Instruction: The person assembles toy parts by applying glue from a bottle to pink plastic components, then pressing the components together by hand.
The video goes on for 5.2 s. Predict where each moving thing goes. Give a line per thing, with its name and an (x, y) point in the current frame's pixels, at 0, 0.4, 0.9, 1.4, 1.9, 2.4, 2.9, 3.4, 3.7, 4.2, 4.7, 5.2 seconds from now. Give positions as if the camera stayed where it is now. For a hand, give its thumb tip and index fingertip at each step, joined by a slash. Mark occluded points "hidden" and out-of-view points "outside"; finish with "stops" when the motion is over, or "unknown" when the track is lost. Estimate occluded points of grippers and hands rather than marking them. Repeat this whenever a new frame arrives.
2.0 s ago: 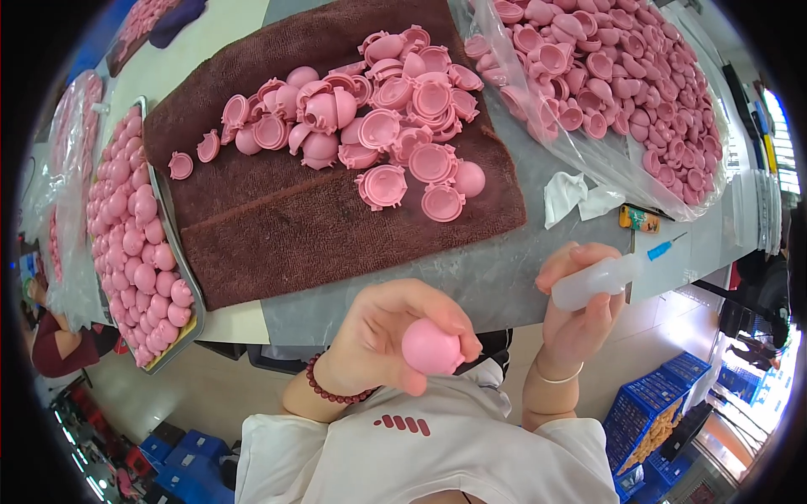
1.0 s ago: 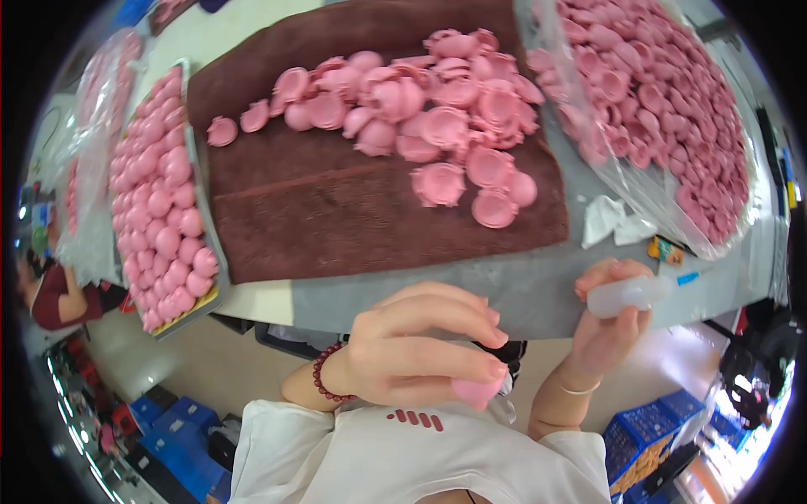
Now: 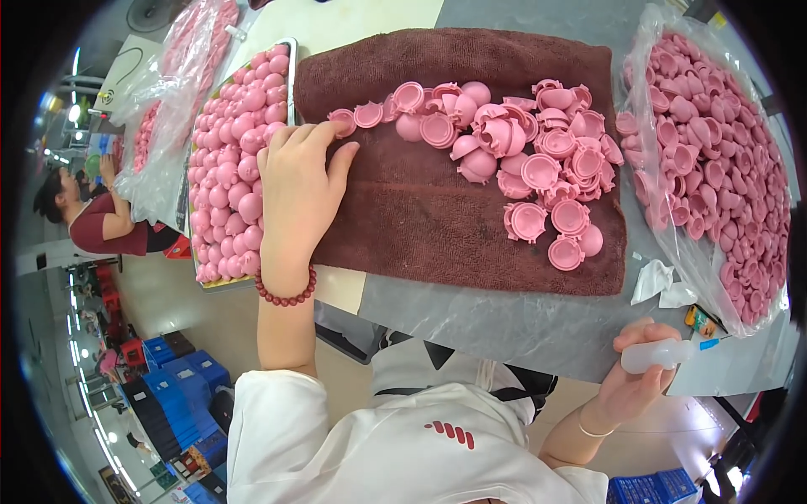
clear glue bottle with blue nozzle: (656, 355) (653, 373) (660, 382) (644, 375) (685, 345) (678, 333) (678, 361) (635, 412) (643, 405) (648, 401) (715, 364) (723, 358)
pink rimmed half shell: (340, 122) (363, 139) (397, 165) (544, 350) (573, 370) (570, 363) (573, 357) (571, 359) (572, 360) (568, 355) (572, 362) (570, 387)
left hand: (347, 148)/(340, 126) (364, 142)/(359, 132) (387, 164)/(378, 155) (528, 345)/(547, 324) (534, 391)/(573, 332) (536, 389)/(563, 334) (542, 386)/(561, 322) (542, 392)/(562, 328) (542, 396)/(561, 332) (537, 381)/(564, 338) (537, 374)/(570, 346) (545, 392)/(585, 361)
right hand: (661, 370)/(651, 328) (660, 373)/(650, 328) (659, 382)/(651, 334) (633, 409)/(605, 355) (699, 399)/(681, 294) (700, 413)/(686, 285) (669, 410)/(672, 360) (596, 483)/(623, 394) (604, 481)/(631, 391) (608, 480)/(634, 381) (718, 385)/(734, 373) (747, 355)/(761, 355)

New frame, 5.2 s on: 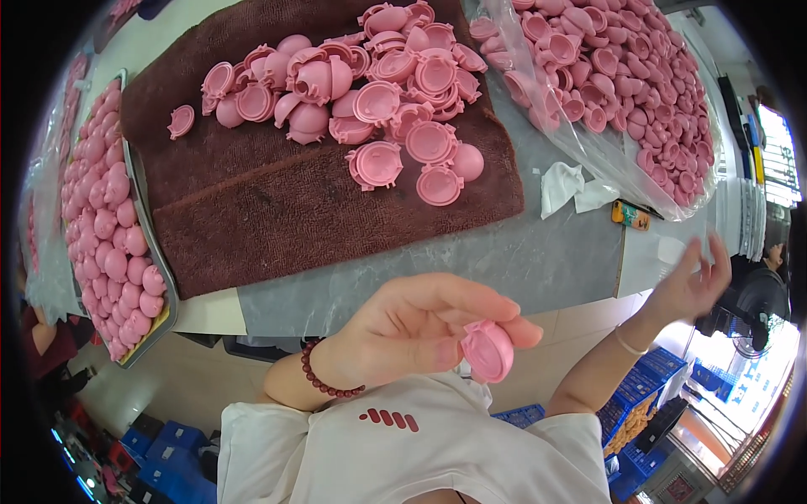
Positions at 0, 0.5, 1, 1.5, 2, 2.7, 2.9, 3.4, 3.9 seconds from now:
pink rimmed half shell: (487, 350) (481, 340) (472, 317) (465, 319) (477, 318) (473, 324) (467, 330) (443, 344) (416, 375)
pink domed cap: hidden hidden (542, 255) (519, 268) (492, 318) (479, 325) (474, 330) (445, 344) (418, 375)
left hand: (465, 356)/(498, 307) (447, 360)/(493, 276) (462, 379)/(459, 281) (459, 365)/(457, 283) (467, 334)/(477, 289) (480, 370)/(481, 295) (478, 385)/(484, 307) (406, 388)/(472, 314) (421, 439)/(439, 370)
right hand: (694, 235)/(711, 231) (642, 169)/(647, 149) (551, 268)/(552, 225) (529, 286)/(531, 246) (483, 325)/(498, 289) (487, 326)/(508, 325) (566, 303)/(592, 297) (668, 246)/(695, 249) (674, 249)/(671, 236)

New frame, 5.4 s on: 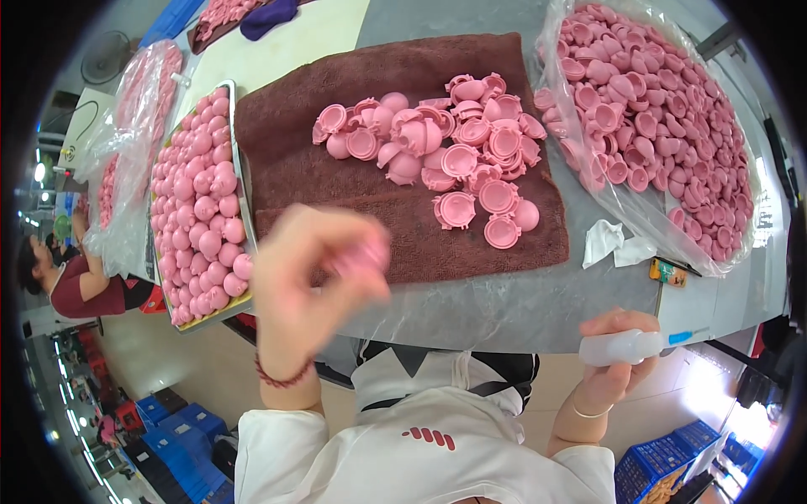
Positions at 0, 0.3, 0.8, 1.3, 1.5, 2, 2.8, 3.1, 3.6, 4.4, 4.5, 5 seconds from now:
clear glue bottle with blue nozzle: (620, 348) (572, 365) (631, 359) (591, 390) (599, 386) (601, 383) (712, 299) stops
pink rimmed half shell: (361, 258) (495, 341) (503, 344) (507, 346) (508, 348) (503, 348) (506, 361) (507, 365) (495, 355) (505, 329) (507, 331) (516, 342)
pink domed cap: hidden hidden hidden hidden hidden hidden hidden hidden (703, 193) (555, 284) (556, 284) (526, 343)
left hand: (378, 279)/(369, 238) (502, 349)/(518, 333) (480, 353)/(496, 314) (487, 373)/(495, 314) (489, 376)/(496, 315) (489, 375)/(504, 325) (476, 367)/(515, 322) (475, 376)/(517, 327) (467, 374)/(502, 321) (492, 356)/(505, 302) (494, 355)/(505, 304) (503, 360)/(517, 318)
right hand: (612, 381)/(617, 325) (564, 400)/(553, 335) (601, 435)/(621, 354) (559, 460)/(572, 370) (565, 457)/(579, 363) (571, 455)/(587, 359) (710, 303)/(725, 301) (708, 261)/(725, 256) (704, 200)/(708, 187) (560, 311)/(574, 280) (558, 304)/(570, 276) (524, 348)/(534, 327)

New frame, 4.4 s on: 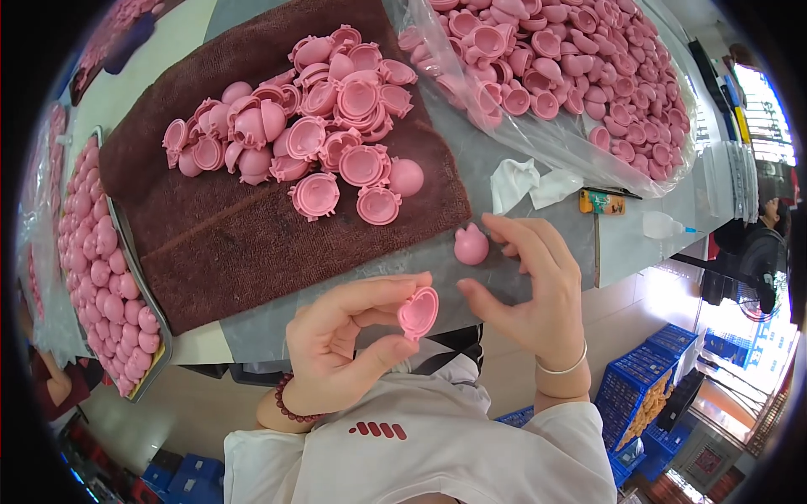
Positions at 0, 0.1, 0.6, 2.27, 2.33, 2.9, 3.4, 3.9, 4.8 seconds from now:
clear glue bottle with blue nozzle: (662, 226) (662, 226) (662, 226) (552, 267) (549, 266) (543, 271) (574, 287) (546, 383) (556, 368)
pink rimmed half shell: (419, 312) (422, 314) (435, 324) (134, 275) (90, 268) hidden hidden hidden hidden
pink domed cap: (470, 244) (472, 244) (447, 324) (139, 272) (93, 266) hidden hidden hidden hidden
pink rimmed half shell: (189, 163) (189, 163) (189, 163) (189, 163) (189, 163) (189, 172) (231, 270) (423, 325) (427, 338)
left hand: (411, 347)/(406, 284) (412, 345)/(408, 286) (426, 346)/(427, 299) (191, 318)/(163, 283) (96, 270)/(78, 249) (208, 195)/(196, 158) (249, 301)/(229, 247) (409, 364)/(410, 291) (423, 389)/(409, 310)
right hand: (484, 272)/(492, 236) (480, 266)/(486, 232) (448, 327)/(449, 307) (555, 281)/(555, 237) (553, 281)/(554, 235) (549, 289)/(548, 241) (588, 310)/(567, 242) (533, 458)/(524, 344) (556, 444)/(529, 324)

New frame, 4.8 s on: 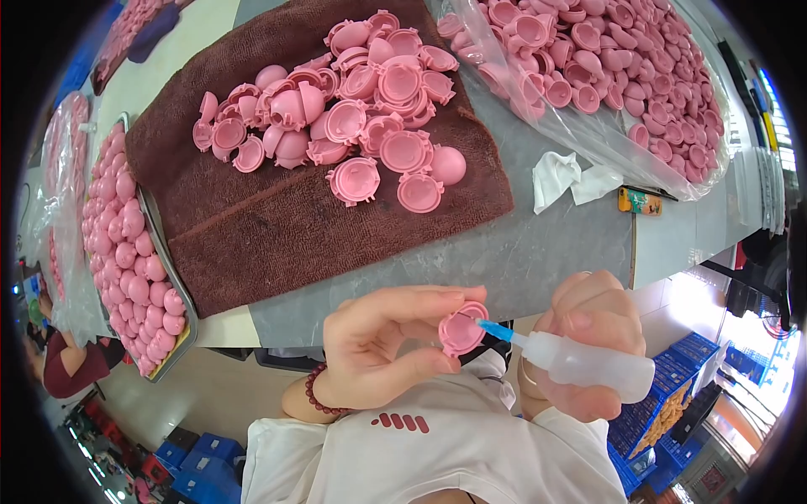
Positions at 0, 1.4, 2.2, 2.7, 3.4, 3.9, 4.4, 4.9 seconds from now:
clear glue bottle with blue nozzle: (590, 365) (697, 230) (697, 230) (697, 230) (697, 230) (686, 259) (563, 269) (581, 288)
pink rimmed half shell: (463, 329) (449, 321) (455, 302) (459, 305) (443, 323) (389, 338) (334, 372) (93, 247)
pink domed cap: hidden (616, 177) (509, 250) (474, 304) (455, 324) (404, 336) (353, 367) (97, 244)
left hand: (454, 382)/(445, 300) (410, 338)/(451, 259) (451, 341)/(449, 270) (462, 335)/(462, 278) (459, 354)/(459, 298) (345, 394)/(440, 296) (350, 407)/(359, 346) (102, 227)/(89, 209)
right hand: (584, 445)/(567, 319) (617, 182)/(608, 162) (519, 272)/(527, 240) (483, 314)/(487, 287) (699, 242)/(721, 244) (695, 246)/(694, 230) (586, 267)/(588, 227) (606, 273)/(600, 230)

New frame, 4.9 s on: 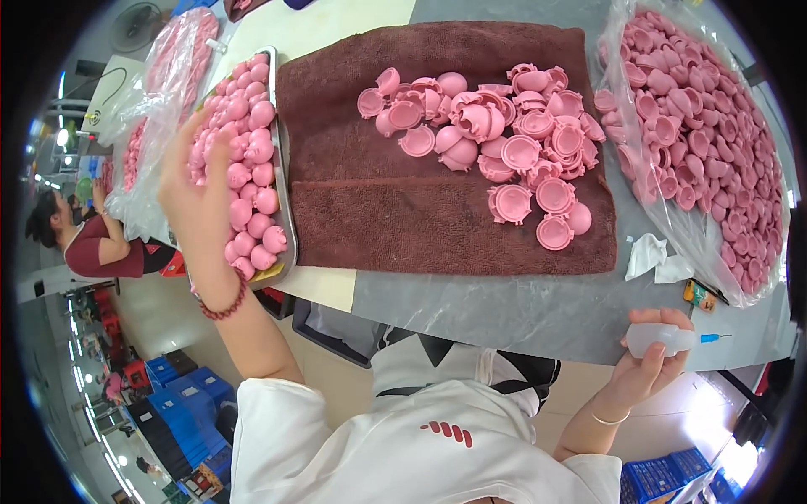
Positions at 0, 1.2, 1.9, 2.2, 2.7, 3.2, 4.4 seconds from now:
clear glue bottle with blue nozzle: (659, 339) (664, 349) (673, 391) (622, 414) (629, 410) (633, 416) (729, 321)
pink rimmed half shell: (405, 113) (383, 162) (560, 339) (555, 341) (558, 351) (553, 358) (557, 349)
left hand: (235, 133)/(225, 110) (385, 154)/(382, 131) (540, 342)/(567, 318) (534, 375)/(555, 310) (533, 384)/(556, 321) (527, 382)/(558, 332) (527, 363)/(559, 311)
right hand: (664, 345)/(668, 311) (656, 357)/(664, 319) (626, 451)/(657, 369) (576, 475)/(607, 385) (584, 469)/(615, 378) (594, 472)/(622, 383) (723, 296)/(740, 286)

